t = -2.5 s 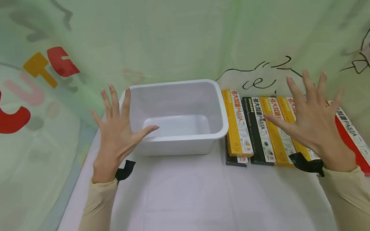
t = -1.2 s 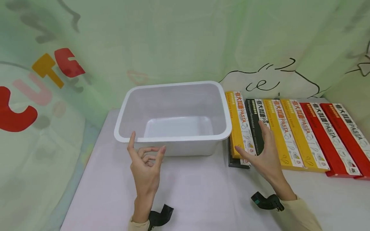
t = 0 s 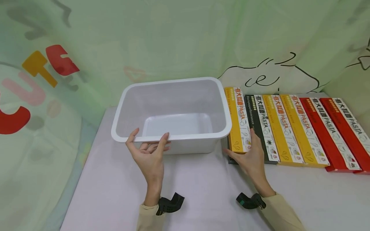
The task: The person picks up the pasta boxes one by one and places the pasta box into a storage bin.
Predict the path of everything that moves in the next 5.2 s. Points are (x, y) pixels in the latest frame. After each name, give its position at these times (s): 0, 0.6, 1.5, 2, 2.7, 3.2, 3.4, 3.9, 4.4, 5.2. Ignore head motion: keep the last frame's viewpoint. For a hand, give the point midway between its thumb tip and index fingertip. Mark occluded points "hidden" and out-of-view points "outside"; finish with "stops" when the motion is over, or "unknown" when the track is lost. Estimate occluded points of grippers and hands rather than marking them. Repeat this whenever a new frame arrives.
yellow pasta box: (238, 119) (238, 119) (240, 119) (240, 119) (238, 120) (238, 120) (239, 120) (254, 111) (256, 91) (193, 102)
right hand: (247, 139) (249, 138) (253, 138) (253, 138) (247, 140) (250, 138) (251, 139) (271, 135) (285, 122) (231, 113)

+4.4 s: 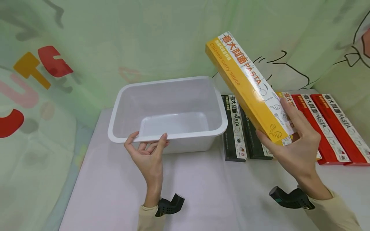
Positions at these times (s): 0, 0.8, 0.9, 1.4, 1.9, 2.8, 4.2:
yellow pasta box: (250, 89) (189, 100) (189, 102) (184, 109) (183, 117) (174, 123) (169, 126)
right hand: (278, 117) (226, 110) (223, 110) (215, 109) (210, 114) (199, 119) (195, 123)

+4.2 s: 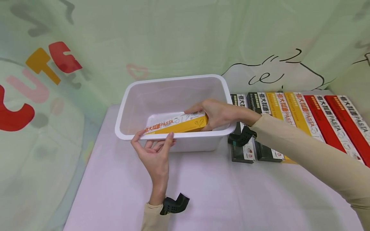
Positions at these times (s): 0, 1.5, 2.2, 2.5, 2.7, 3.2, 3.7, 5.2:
yellow pasta box: (176, 125) (181, 130) stops
right hand: (201, 123) (203, 116) (245, 126) (253, 142) (254, 149) (251, 147) (253, 147) (266, 140)

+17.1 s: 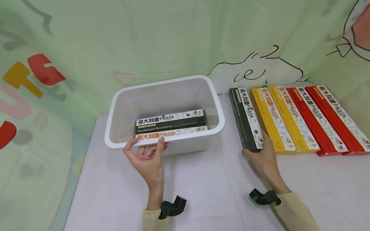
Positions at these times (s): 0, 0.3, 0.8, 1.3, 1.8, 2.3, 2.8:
black pasta box: (246, 119) (244, 118) (243, 116) (242, 116) (239, 117) (256, 107) (223, 90)
right hand: (260, 140) (260, 138) (255, 135) (258, 133) (258, 134) (284, 130) (263, 107)

